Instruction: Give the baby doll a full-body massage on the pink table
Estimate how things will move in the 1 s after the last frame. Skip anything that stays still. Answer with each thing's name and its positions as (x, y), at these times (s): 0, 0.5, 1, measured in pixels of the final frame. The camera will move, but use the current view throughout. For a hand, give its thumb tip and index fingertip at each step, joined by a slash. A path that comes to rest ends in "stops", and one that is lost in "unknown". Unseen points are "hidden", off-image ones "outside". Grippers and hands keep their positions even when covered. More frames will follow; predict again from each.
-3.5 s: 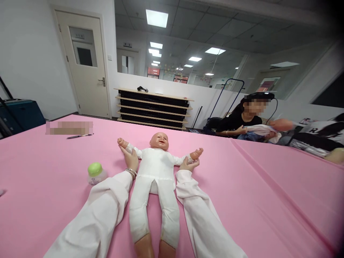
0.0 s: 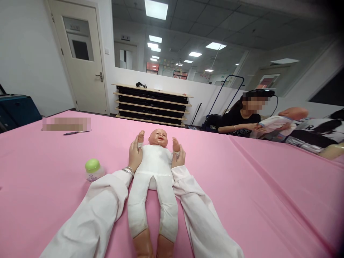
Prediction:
left hand: (140, 148)/(137, 135) (132, 146)/(120, 138) (140, 149)/(144, 137)
right hand: (175, 151)/(179, 142) (182, 149)/(183, 141) (167, 153)/(165, 147)

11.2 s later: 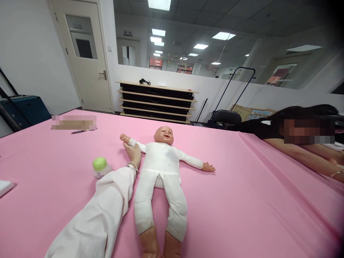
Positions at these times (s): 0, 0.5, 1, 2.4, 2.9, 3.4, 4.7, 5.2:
left hand: (135, 141)/(126, 138) (135, 140)/(131, 137) (140, 141)/(129, 135) (142, 143)/(136, 133) (137, 143)/(127, 138) (139, 142)/(129, 134) (142, 144)/(134, 132) (136, 145)/(124, 140)

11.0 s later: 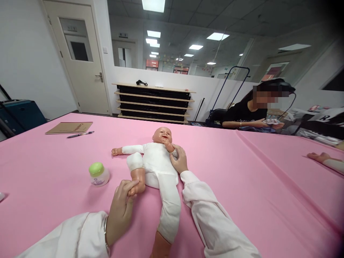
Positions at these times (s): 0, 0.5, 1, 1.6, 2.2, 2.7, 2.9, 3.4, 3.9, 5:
left hand: (132, 192)/(138, 184) (128, 208)/(134, 194) (136, 244)/(140, 228) (148, 251)/(149, 245) (139, 254)/(141, 241) (132, 221)/(137, 210) (129, 199)/(135, 188) (133, 185)/(139, 178) (135, 226)/(141, 209) (146, 244)/(149, 230)
right hand: (172, 155)/(171, 145) (175, 150)/(179, 143) (195, 151)/(196, 146) (197, 151)/(197, 147) (192, 149)/(198, 147) (172, 153)/(171, 144) (172, 155)/(170, 145) (172, 155)/(170, 145) (190, 148)/(193, 144) (192, 149)/(198, 143)

